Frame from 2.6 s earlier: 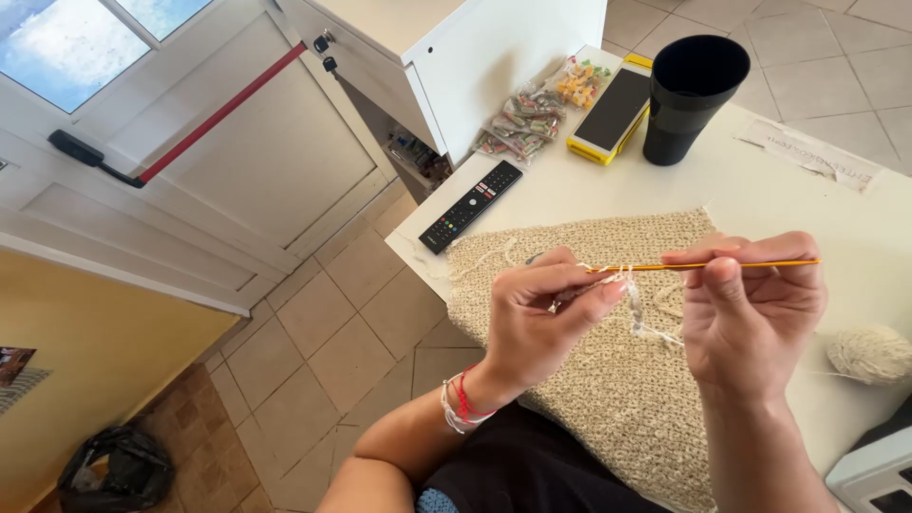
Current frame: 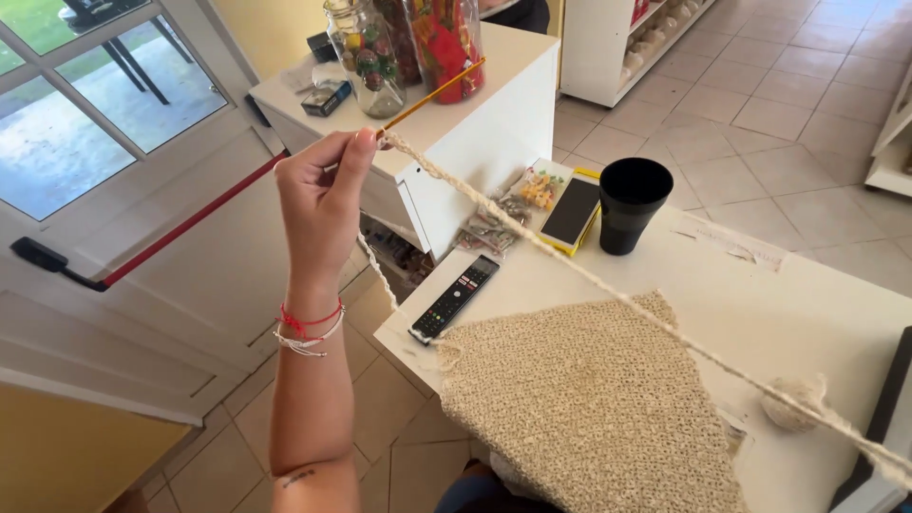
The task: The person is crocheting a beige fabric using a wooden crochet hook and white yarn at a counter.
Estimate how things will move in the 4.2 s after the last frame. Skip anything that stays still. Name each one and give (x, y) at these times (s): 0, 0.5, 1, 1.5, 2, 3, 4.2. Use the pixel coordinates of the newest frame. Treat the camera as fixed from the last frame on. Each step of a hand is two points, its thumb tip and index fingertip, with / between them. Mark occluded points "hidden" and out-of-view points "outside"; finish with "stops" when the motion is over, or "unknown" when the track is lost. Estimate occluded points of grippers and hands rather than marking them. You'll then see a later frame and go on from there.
orange crochet hook: (432, 95) (437, 189) (520, 249) (623, 324) (670, 368) (673, 425) (662, 383)
white crocheted yarn cord: (613, 292) (614, 310) (587, 392) (573, 369) (616, 387) stops
left hand: (367, 134)/(389, 151) (401, 217)/(417, 231) (442, 280)/(459, 297) (552, 330)/(571, 351) (603, 376)/(609, 376) (605, 370)/(608, 358) (601, 358)/(606, 340)

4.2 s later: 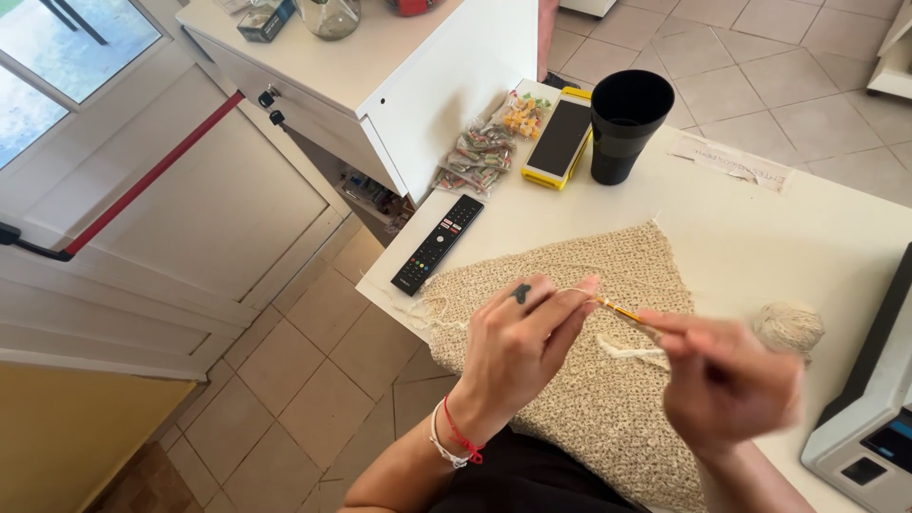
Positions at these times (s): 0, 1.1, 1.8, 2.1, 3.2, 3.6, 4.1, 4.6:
orange crochet hook: (658, 328) (726, 292) (735, 348) (664, 380) (647, 376) (687, 317) (698, 313) (661, 317)
white crocheted yarn cord: (610, 336) (612, 346) (606, 348) (602, 342) (601, 335) (621, 349) (617, 394) (627, 347)
left hand: (592, 305)/(596, 285) (607, 335)/(608, 332) (611, 330)/(611, 315) (602, 321)/(604, 307) (596, 309)/(596, 305) (615, 353)/(614, 345) (610, 393)/(623, 389) (618, 354)/(627, 344)
right hand: (673, 336)/(673, 336) (732, 292)/(740, 283) (713, 338)/(749, 342) (649, 372)/(661, 378) (646, 353)/(647, 374) (687, 325)/(704, 325) (704, 305)/(707, 296) (673, 313)/(666, 318)

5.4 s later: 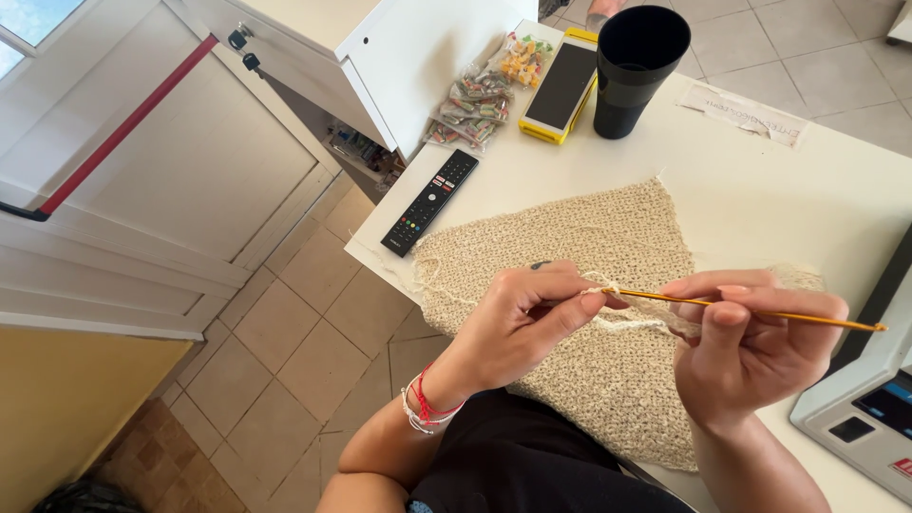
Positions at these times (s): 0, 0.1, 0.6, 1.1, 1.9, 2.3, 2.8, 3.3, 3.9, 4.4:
orange crochet hook: (741, 308) (740, 316) (672, 343) (681, 317) (697, 291) (659, 308) (681, 284) (718, 271) (696, 277) (711, 273)
white crocheted yarn cord: (634, 311) (634, 310) (618, 313) (625, 314) (628, 312) (620, 311) (615, 307) (611, 343) (628, 313) (633, 314)
left hand: (600, 303)/(630, 300) (600, 302)/(624, 298) (601, 296)/(592, 314) (605, 307)/(605, 312) (592, 286)/(603, 261) (601, 301)/(609, 269) (604, 311)/(607, 302) (607, 334)/(625, 325) (598, 309)/(602, 300) (596, 319)/(603, 307)
right hand: (732, 305)/(749, 301) (723, 313)/(745, 308) (654, 333)/(673, 329) (664, 310)/(671, 315) (700, 294)/(706, 295) (650, 310)/(667, 311) (697, 290)/(703, 286) (726, 263)/(731, 259) (710, 272)/(701, 285) (725, 263)/(719, 282)

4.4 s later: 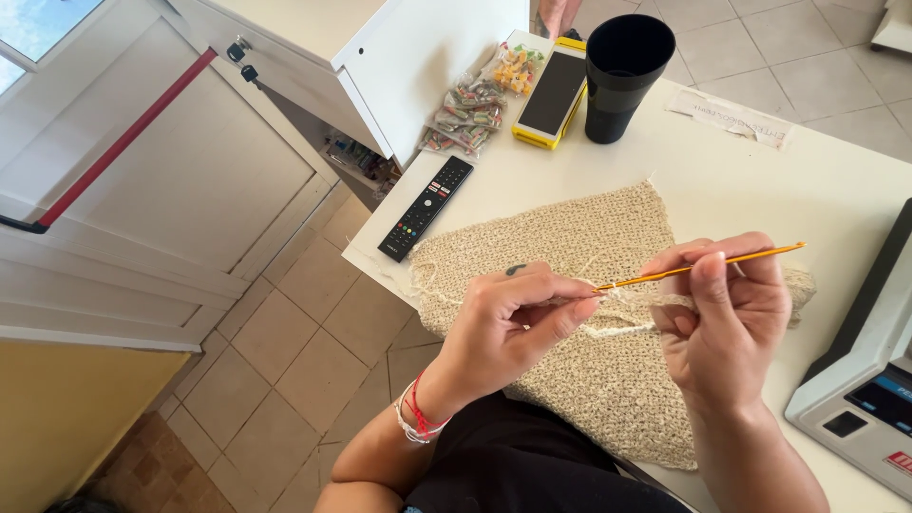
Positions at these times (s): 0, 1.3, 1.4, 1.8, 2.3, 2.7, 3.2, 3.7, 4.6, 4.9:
orange crochet hook: (698, 266) (724, 341) (724, 342) (681, 355) (653, 319) (697, 280) (671, 278) (661, 311) (651, 246) (643, 232)
white crocheted yarn cord: (624, 308) (617, 317) (618, 317) (608, 313) (610, 314) (619, 312) (621, 306) (618, 313) (575, 301) (588, 263)
left hand: (588, 312)/(595, 301) (584, 297)/(591, 297) (583, 296)/(594, 294) (580, 294)/(587, 289) (589, 307)/(598, 289) (590, 310)/(600, 302) (589, 302)/(597, 287) (604, 308)/(604, 273) (569, 284)/(575, 279) (577, 245)/(587, 221)
right hand: (711, 255)/(707, 275) (717, 339)/(729, 332) (711, 339)/(727, 331) (666, 351)/(680, 339) (637, 315)/(649, 314) (707, 282)/(706, 280) (688, 273)/(700, 281) (652, 308)/(663, 308) (666, 236)/(663, 240) (673, 224)/(651, 229)

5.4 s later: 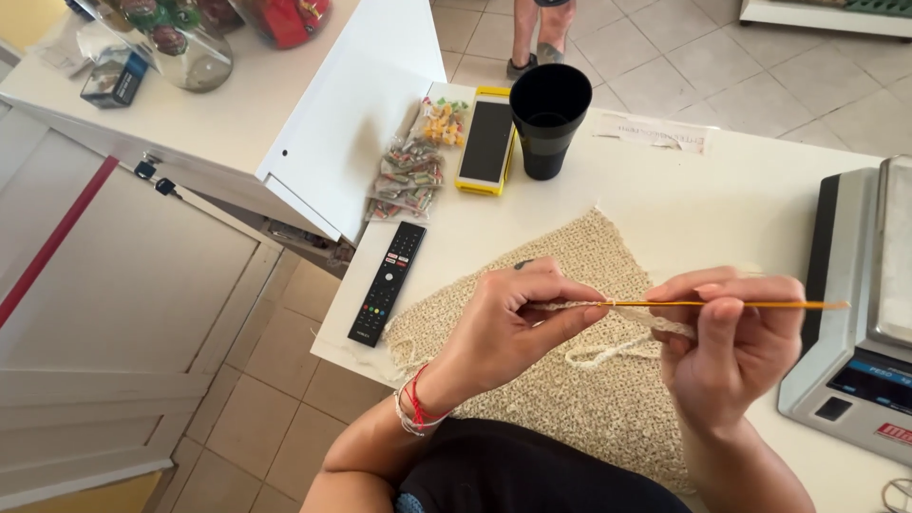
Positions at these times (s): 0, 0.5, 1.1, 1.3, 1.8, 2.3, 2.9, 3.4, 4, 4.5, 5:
orange crochet hook: (720, 304) (728, 356) (715, 370) (710, 381) (673, 395) (630, 365) (687, 293) (696, 280) (675, 353) (665, 320) (723, 303)
white crocheted yarn cord: (630, 328) (626, 340) (617, 347) (615, 346) (600, 346) (595, 356) (629, 340) (635, 342) (623, 359) (609, 353) (618, 359)
left hand: (597, 316)/(608, 301) (594, 321)/(604, 303) (582, 322)/(598, 319) (580, 320)/(596, 317) (575, 315)/(591, 305) (578, 315)/(586, 301) (597, 316)/(614, 309) (595, 322)/(613, 313) (597, 316)/(595, 294) (609, 331)/(611, 313) (604, 355)/(608, 340)
right hand: (726, 301)/(716, 296) (712, 360)/(724, 339) (700, 369)/(712, 356) (692, 378)/(710, 364) (649, 384)/(662, 375) (614, 345)/(622, 341) (695, 299)/(685, 291) (706, 270)/(705, 283) (661, 339)/(670, 336) (665, 329)/(669, 320) (733, 308)/(723, 296)

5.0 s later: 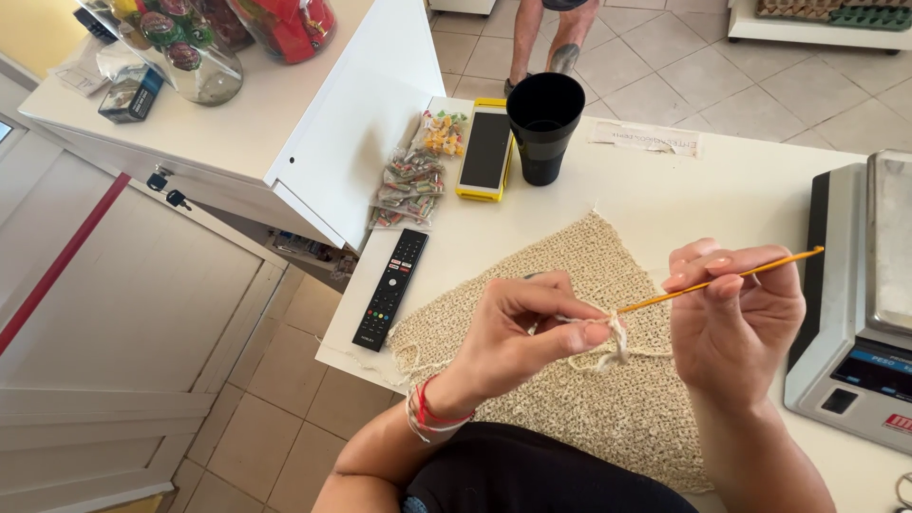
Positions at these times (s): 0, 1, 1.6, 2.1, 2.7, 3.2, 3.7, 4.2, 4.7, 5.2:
orange crochet hook: (717, 281) (646, 301) (656, 295) stops
white crocheted yarn cord: (617, 339) (619, 329) (629, 325) (631, 324) stops
left hand: (603, 334)/(607, 321) (603, 325)/(603, 316) (605, 331)/(610, 314) (602, 329)/(603, 309) (587, 315)/(600, 298) (600, 322)/(600, 300) (587, 316)/(593, 298) (586, 317)/(597, 298) (596, 323)/(601, 299) (588, 319)/(601, 296)
right hand: (726, 283)/(717, 275) (656, 299)/(643, 300) (662, 293)/(668, 293) (660, 290)/(665, 292) stops

